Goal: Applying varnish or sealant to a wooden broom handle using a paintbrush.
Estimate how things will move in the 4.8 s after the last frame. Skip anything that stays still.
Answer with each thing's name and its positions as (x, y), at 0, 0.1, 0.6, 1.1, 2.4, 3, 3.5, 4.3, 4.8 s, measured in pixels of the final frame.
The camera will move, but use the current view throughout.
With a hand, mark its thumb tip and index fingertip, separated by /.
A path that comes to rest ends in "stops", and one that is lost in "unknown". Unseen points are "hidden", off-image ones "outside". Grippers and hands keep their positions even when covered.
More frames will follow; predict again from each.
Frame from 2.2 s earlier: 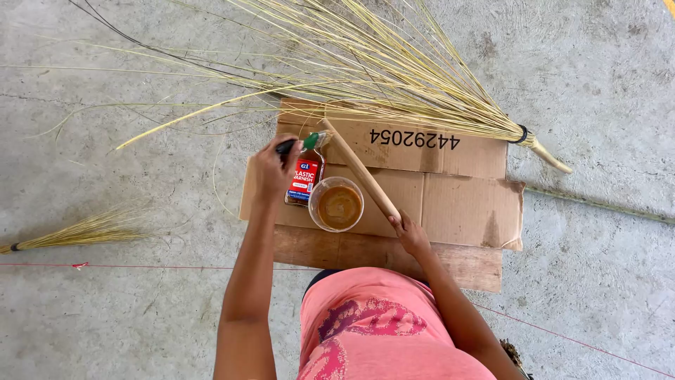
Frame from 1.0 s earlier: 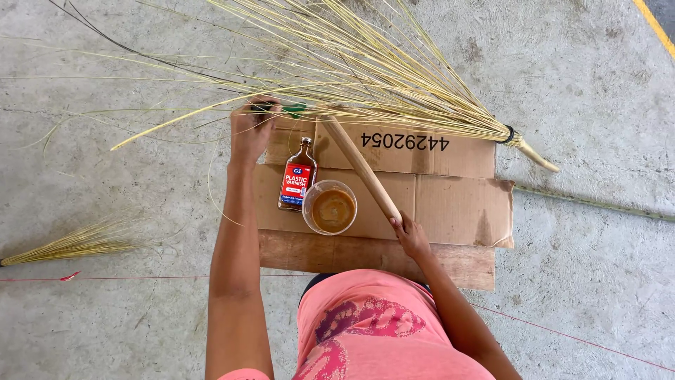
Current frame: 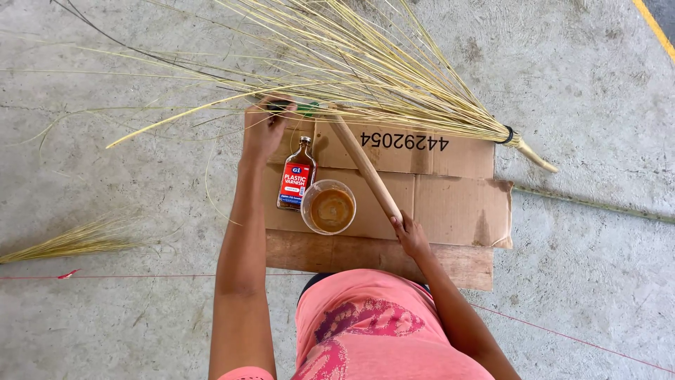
green and black paintbrush: (304, 109) (299, 113) (304, 116) (307, 115) (317, 126) (323, 123) (308, 114) (337, 212) (343, 215)
long wooden broom handle: (379, 191) (380, 192) (381, 191) (383, 195) (386, 195) (385, 192) (377, 174) (381, 177) (383, 177)
left hand: (294, 108)/(291, 107) (290, 108)/(288, 110) (307, 115)/(299, 119) (309, 115)/(303, 109) (312, 125)/(307, 125) (319, 126)/(313, 125) (304, 113)/(298, 111) (342, 221)/(337, 213) (369, 213)/(355, 197)
right hand: (392, 216)/(396, 223) (392, 215)/(396, 221) (392, 215)/(396, 221) (388, 220)/(400, 213) (386, 221)/(401, 215) (391, 214)/(398, 215) (383, 196)/(391, 181) stops

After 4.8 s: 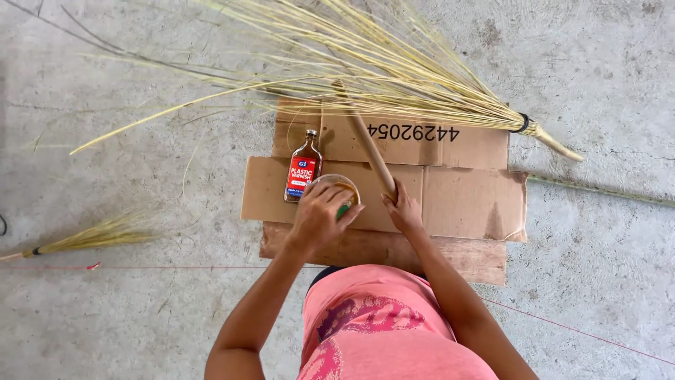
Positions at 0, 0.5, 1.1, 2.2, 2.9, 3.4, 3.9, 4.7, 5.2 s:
long wooden broom handle: (382, 172) (371, 157) (386, 179) (385, 180) (394, 183) (400, 182) (394, 182) (404, 185) (407, 183)
large straw broom with black binding: (418, 88) (418, 88) (386, 83) (234, 238) (247, 274) (224, 281) (217, 270) (193, 239) (198, 251)
left hand: (359, 211)/(346, 195) (476, 108)/(524, 87) (437, 70)/(439, 80) (235, 259)/(227, 270) (249, 291)/(243, 307) (231, 293)/(230, 309) (229, 277)/(223, 283) (189, 224)/(187, 224) (182, 234)/(180, 235)
right hand: (383, 195)/(395, 177) (390, 196)/(392, 187) (384, 196)/(396, 180) (380, 196)/(394, 179) (385, 194)/(400, 176) (391, 193)/(406, 176) (386, 195)/(400, 177) (393, 197)/(410, 181) (396, 197)/(412, 182)

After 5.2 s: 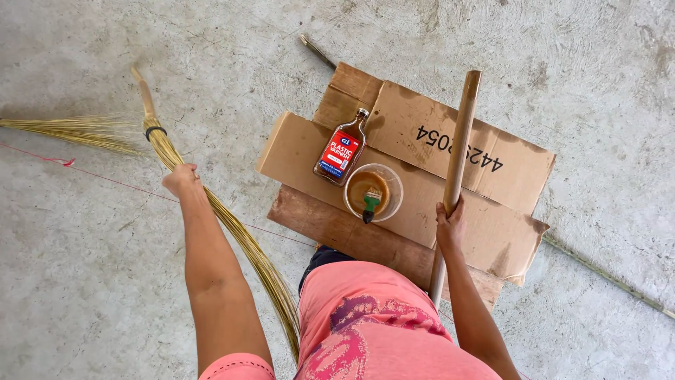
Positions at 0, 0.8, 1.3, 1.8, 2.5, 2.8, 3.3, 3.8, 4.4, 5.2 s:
green and black paintbrush: (371, 205) (371, 205) (371, 205) (371, 205) (371, 205) (371, 205) (371, 205) (371, 205) (371, 205) (379, 174)
long wooden broom handle: (452, 191) (450, 189) (447, 186) (451, 186) (443, 205) (442, 200) (441, 201) (436, 194) (444, 198) (426, 160)
large straw broom with black binding: (200, 190) (262, 196) (250, 199) (228, 135) (343, 37) (369, 52) (389, 52) (397, 48) (420, 46) (420, 46)
left hand: (190, 167)/(188, 168) (268, 189)/(247, 183) (230, 180)/(242, 185) (187, 102)/(192, 102) (321, 48)/(326, 44) (353, 62)/(359, 62) (377, 71)/(380, 70) (377, 63)/(379, 72) (373, 69)/(363, 43) (381, 176)/(381, 167)
right hand: (438, 201)/(456, 191) (437, 201)/(453, 190) (434, 200)/(452, 188) (438, 201)/(455, 188) (432, 213)/(450, 202) (430, 209)/(449, 199) (430, 212)/(448, 199) (427, 208)/(444, 192) (434, 215)/(451, 197) (416, 164)/(433, 144)

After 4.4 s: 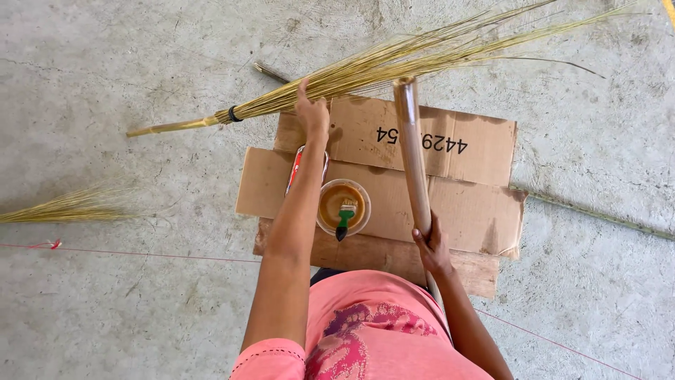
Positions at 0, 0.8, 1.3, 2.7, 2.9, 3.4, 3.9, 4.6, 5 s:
green and black paintbrush: (345, 217) (346, 205) (332, 202) (350, 100) (337, 72) (352, 75) (333, 63) (333, 71) (331, 46)
long wooden broom handle: (421, 209) (392, 178) (393, 175) (387, 174) (387, 175) (387, 174) (395, 173) stops
left hand: (321, 100)/(306, 78) (349, 206)/(347, 197) (333, 189)/(326, 190) (352, 110)/(347, 99) (343, 87)/(335, 76) (358, 84)/(351, 74) (330, 74)/(325, 64) (333, 81)/(326, 71) (336, 54)/(325, 46)
right hand: (415, 228)/(428, 207) (383, 184)/(395, 160) (385, 181)/(397, 158) (377, 183)/(391, 161) (377, 183)/(392, 160) (375, 185)/(394, 170) (389, 179)/(394, 167) stops

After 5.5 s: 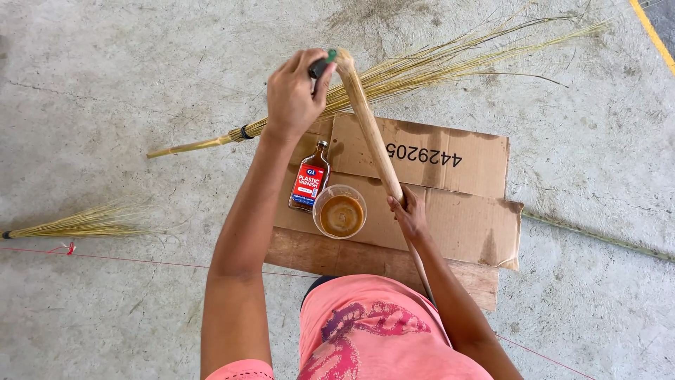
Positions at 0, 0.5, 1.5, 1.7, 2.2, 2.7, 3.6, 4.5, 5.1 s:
green and black paintbrush: (328, 59) (324, 82) (329, 96) (329, 89) (326, 96) (341, 104) (332, 113) (321, 106) (340, 110)
left hand: (332, 64)/(325, 58) (330, 70)/(312, 76) (325, 82)/(314, 98) (339, 79)/(326, 98) (337, 91)/(326, 106) (357, 99)/(342, 106) (332, 112)/(323, 126) (329, 112)/(318, 130) (340, 99)/(331, 111)

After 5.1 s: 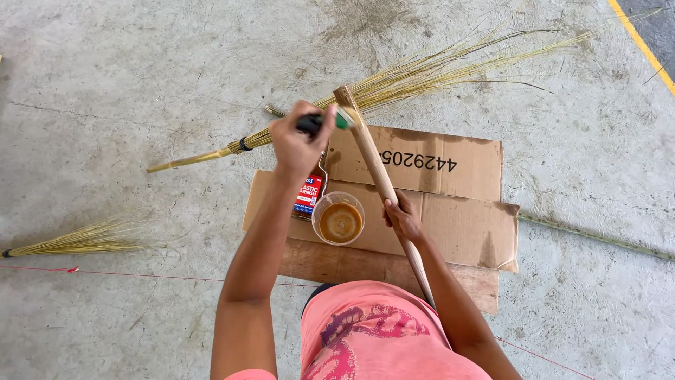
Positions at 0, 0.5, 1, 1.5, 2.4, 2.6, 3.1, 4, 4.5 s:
green and black paintbrush: (333, 120) (334, 119) (310, 161) (338, 215) (285, 191) (285, 158) (333, 104) (331, 110) (327, 100)
long wooden broom handle: (389, 198) (387, 197) (396, 194) (392, 185) (389, 185) (388, 182) (390, 188) stops
left hand: (333, 109)/(325, 121) (348, 120)/(335, 135) (323, 157)/(306, 159) (336, 223)/(338, 213) (260, 175)/(260, 177) (247, 153)/(250, 153) (333, 106)/(325, 106) (332, 109)/(324, 113) (326, 99)/(319, 103)
right hand: (387, 199)/(383, 196) (385, 199)/(381, 196) (387, 180)/(383, 175) (380, 164)/(378, 162) (386, 162)/(377, 161) (381, 167)/(377, 158) (373, 175)/(382, 157) (374, 177)/(381, 164) (378, 173)/(382, 156)

